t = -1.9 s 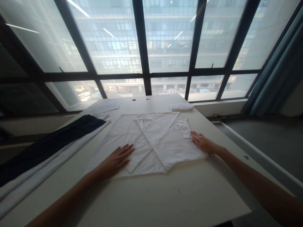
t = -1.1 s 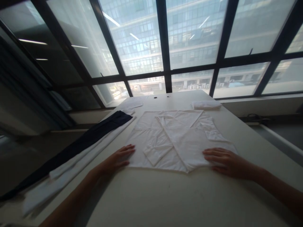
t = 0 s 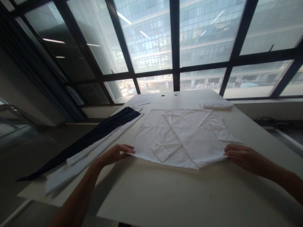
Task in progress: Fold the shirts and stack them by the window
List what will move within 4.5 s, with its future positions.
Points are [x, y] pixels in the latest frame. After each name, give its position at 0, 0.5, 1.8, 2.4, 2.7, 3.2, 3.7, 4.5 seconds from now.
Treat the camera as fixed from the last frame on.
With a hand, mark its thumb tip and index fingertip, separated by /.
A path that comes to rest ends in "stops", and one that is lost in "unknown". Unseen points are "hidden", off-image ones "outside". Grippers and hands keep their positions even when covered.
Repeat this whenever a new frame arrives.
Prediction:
white long-sleeved shirt: [181, 136] [182, 132] [181, 128] [180, 129] [180, 127] [180, 127] [181, 127] [174, 128]
left hand: [132, 155]/[134, 155] [133, 143]/[132, 146] [142, 131]/[139, 135] [142, 131]/[140, 128] [168, 132]/[170, 126] [180, 139]/[183, 132] [170, 131]/[170, 124] [142, 131]/[140, 133]

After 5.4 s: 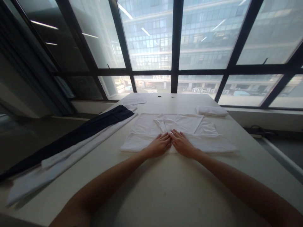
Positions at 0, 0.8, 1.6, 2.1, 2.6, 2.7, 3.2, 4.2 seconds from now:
white long-sleeved shirt: [174, 131] [174, 131] [174, 131] [174, 131] [174, 131] [174, 131] [174, 131] [175, 140]
left hand: [172, 144]/[175, 136] [146, 137]/[148, 130] [151, 140]/[153, 133] [151, 141]/[155, 134] [162, 153]/[166, 142] [173, 152]/[177, 141] [152, 150]/[155, 138] unknown
right hand: [173, 140]/[169, 133] [204, 137]/[202, 130] [204, 137]/[203, 131] [199, 141]/[196, 134] [194, 151]/[190, 139] [181, 151]/[177, 140] [200, 151]/[196, 140] [197, 119]/[194, 117]

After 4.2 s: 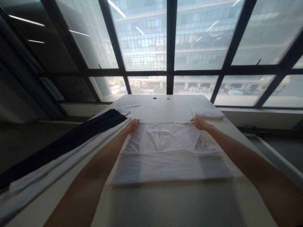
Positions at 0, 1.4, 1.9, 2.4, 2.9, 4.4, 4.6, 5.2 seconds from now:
white long-sleeved shirt: [170, 149] [167, 160] [168, 158] [168, 157] [169, 157] [172, 155] stops
right hand: [193, 122]/[190, 121] [206, 140]/[204, 141] [206, 142]/[204, 143] [208, 139]/[205, 139] [202, 136]/[196, 135] [171, 146]/[166, 142] [181, 147]/[177, 144] [183, 149]/[183, 152]

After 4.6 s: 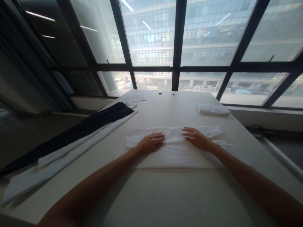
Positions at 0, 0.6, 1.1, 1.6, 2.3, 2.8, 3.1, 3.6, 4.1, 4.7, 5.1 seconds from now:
white long-sleeved shirt: [177, 146] [176, 146] [176, 146] [175, 146] [175, 146] [175, 146] [175, 146] [175, 145] [171, 145] [161, 146] [160, 147]
left hand: [163, 144]/[166, 141] [162, 143]/[164, 142] [145, 140]/[155, 136] [170, 139]/[171, 130] [149, 133]/[150, 127] [149, 131]/[149, 126] [183, 135]/[181, 127] [199, 144]/[201, 138] [198, 135]/[201, 134] [188, 124]/[191, 126] [186, 124]/[191, 126]
right hand: [186, 139]/[181, 136] [188, 141]/[187, 143] [187, 140]/[185, 143] [182, 145]/[180, 144] [186, 128]/[187, 123] [219, 129]/[217, 125] [233, 133]/[229, 135] [223, 136]/[223, 140] [216, 132]/[210, 129] [195, 169]/[187, 148] [195, 162]/[186, 145]

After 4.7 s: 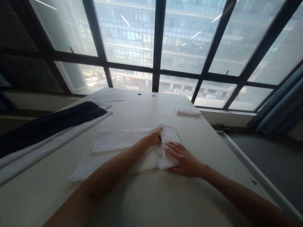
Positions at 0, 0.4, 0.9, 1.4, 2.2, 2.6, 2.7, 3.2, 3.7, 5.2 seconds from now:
left hand: [165, 126]/[169, 128] [164, 126]/[169, 127] [163, 128]/[162, 126] [171, 137]/[174, 135] [159, 147]/[162, 148] [154, 143]/[159, 139] [153, 142]/[160, 136] [157, 126]/[158, 124] [167, 136]/[169, 131] [163, 147]/[165, 137]
right hand: [171, 168]/[164, 148] [171, 161]/[163, 146] [166, 164]/[160, 148] [165, 136]/[162, 129] [166, 134]/[163, 129] [159, 148]/[161, 137] [158, 151]/[159, 139] [152, 167]/[147, 154] [158, 151]/[149, 152] [168, 154]/[166, 145]

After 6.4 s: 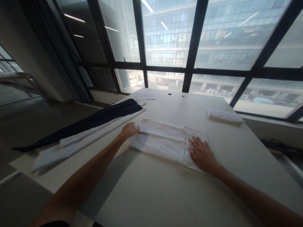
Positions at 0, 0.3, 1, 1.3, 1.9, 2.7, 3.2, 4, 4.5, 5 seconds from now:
white long-sleeved shirt: [168, 142] [168, 141] [182, 143] [182, 144] [183, 144] [181, 144] stops
left hand: [139, 128]/[136, 128] [143, 125]/[139, 129] [176, 137]/[177, 135] [179, 138]/[180, 136] [184, 140]/[183, 143] [171, 131]/[170, 124] [181, 135]/[185, 129] [183, 135]/[186, 132] [177, 123]/[180, 123] [179, 130]/[181, 126]
right hand: [192, 149]/[189, 140] [192, 149]/[189, 140] [191, 149]/[189, 139] [190, 149]/[188, 139] [191, 148]/[188, 138] [178, 141]/[175, 133] [180, 135]/[180, 127] [186, 137]/[182, 130] [181, 140]/[177, 133] [182, 136]/[178, 133]

